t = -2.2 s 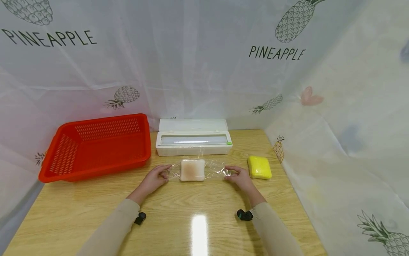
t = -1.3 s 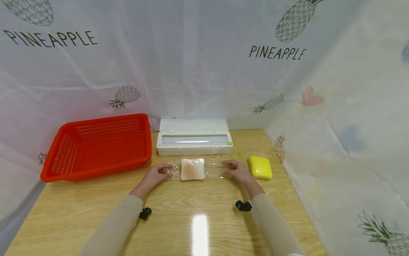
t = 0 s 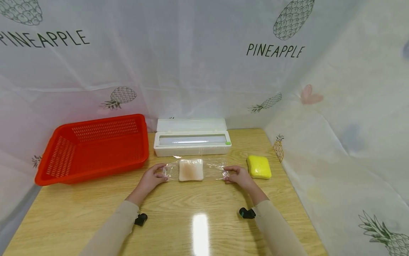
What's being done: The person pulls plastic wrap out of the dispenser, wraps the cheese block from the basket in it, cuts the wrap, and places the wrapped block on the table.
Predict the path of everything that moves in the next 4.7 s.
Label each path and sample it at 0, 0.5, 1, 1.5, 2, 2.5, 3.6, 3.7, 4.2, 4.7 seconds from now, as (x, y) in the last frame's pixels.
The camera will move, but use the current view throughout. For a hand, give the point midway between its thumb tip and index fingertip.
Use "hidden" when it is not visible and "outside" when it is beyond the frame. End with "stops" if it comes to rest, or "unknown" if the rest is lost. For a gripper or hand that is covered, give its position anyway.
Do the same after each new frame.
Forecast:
clear plastic wrap sheet: (196, 169) (203, 159) stops
green sliding cutter tab: (228, 143) (228, 143) (228, 143) (228, 143) (228, 144) (228, 144) (219, 143) (216, 143) (205, 144) (195, 144)
left hand: (165, 173) (183, 160) (211, 151) (224, 145) (229, 145) (230, 146) (223, 146) (221, 146) (210, 147) (200, 148)
right hand: (227, 176) (233, 154) (227, 145) stops

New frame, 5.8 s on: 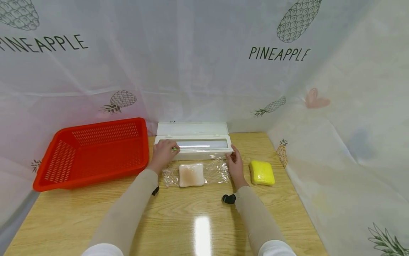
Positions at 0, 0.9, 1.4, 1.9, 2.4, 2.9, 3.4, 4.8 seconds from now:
green sliding cutter tab: (174, 149) (165, 150) (161, 149) (158, 149) stops
left hand: (179, 151) (168, 152) (165, 150) (161, 149) (178, 154) (185, 157) (183, 154) (182, 155)
right hand: (230, 150) (230, 150) (230, 150) (230, 150) (230, 150) (230, 150) (231, 150) (197, 159)

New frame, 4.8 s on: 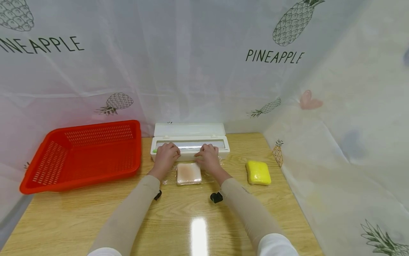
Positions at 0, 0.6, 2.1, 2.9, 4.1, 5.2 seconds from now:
toast-like white and brown block: (189, 174) (189, 174) (190, 180) (191, 188) stops
clear plastic wrap sheet: (192, 171) (192, 172) (192, 179) (193, 185) stops
left hand: (179, 156) (179, 157) (186, 191) (173, 187) (166, 173) (163, 173)
right hand: (195, 160) (199, 160) (195, 191) (214, 181) (218, 171) (223, 168)

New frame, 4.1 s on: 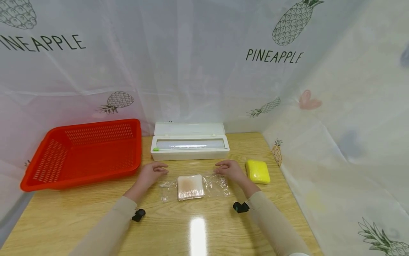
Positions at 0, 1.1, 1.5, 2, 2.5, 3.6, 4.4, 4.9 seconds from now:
toast-like white and brown block: (190, 187) (190, 187) (190, 187) (190, 187) (190, 187) (192, 186) (186, 176) (188, 180)
left hand: (166, 171) (163, 172) (161, 185) (164, 190) (163, 191) (191, 209) (179, 185) (174, 204)
right hand: (217, 170) (222, 166) (224, 176) (223, 178) (223, 176) (195, 188) (194, 181) (195, 186)

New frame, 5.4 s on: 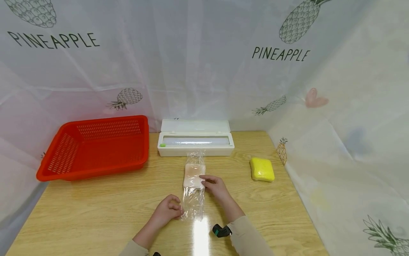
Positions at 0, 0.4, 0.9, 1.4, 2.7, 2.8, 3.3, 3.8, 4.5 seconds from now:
clear plastic wrap sheet: (194, 183) (193, 183) (193, 183) (194, 179) (194, 171) stops
left hand: (182, 211) (183, 214) (183, 218) (185, 203) (186, 166) (186, 167) (185, 170) (186, 172) (188, 174)
right hand: (202, 182) (205, 196) (206, 217) (204, 206) (204, 169) (204, 170) (206, 171) (203, 173) (202, 178)

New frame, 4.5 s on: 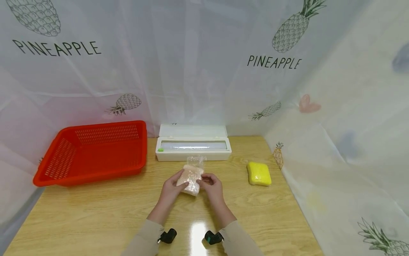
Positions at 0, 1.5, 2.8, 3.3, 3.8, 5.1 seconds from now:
toast-like white and brown block: (190, 180) (192, 186) (199, 175) stops
clear plastic wrap sheet: (192, 176) (195, 189) (198, 182) (199, 182) (199, 183) (200, 176)
left hand: (186, 178) (179, 177) (190, 204) (190, 205) (191, 206) (193, 182)
right hand: (199, 181) (200, 182) (209, 179) (208, 197) (208, 204) (208, 183)

